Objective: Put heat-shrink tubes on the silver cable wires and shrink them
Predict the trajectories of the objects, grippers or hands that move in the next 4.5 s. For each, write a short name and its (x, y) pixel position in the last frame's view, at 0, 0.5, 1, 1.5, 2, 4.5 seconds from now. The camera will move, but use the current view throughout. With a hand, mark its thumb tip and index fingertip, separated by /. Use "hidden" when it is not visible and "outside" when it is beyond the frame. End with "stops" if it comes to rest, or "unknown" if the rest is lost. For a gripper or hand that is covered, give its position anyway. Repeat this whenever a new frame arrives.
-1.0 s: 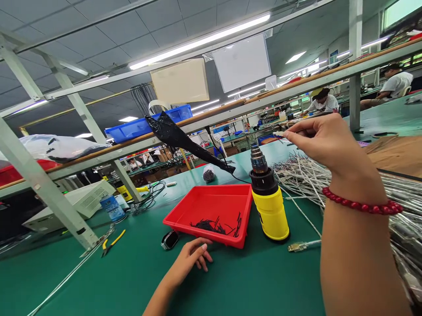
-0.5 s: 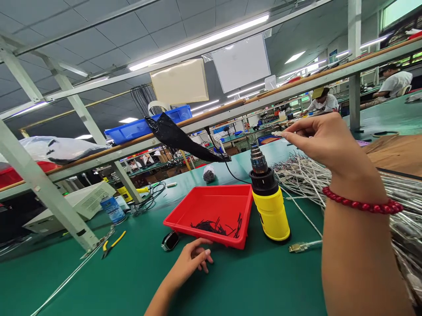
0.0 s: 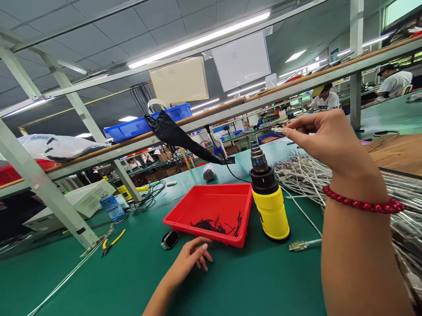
silver cable with stripped wire ends: (280, 131) (207, 168) (183, 224) (193, 245) (193, 252) outside
left hand: (209, 243)/(212, 244) (205, 242)/(215, 248) (161, 253)/(175, 247) (122, 283)/(155, 254) (113, 289)/(135, 278) (172, 246)/(172, 239)
right hand: (282, 132)/(284, 138) (194, 183)/(204, 195) (141, 261)/(147, 271) unknown

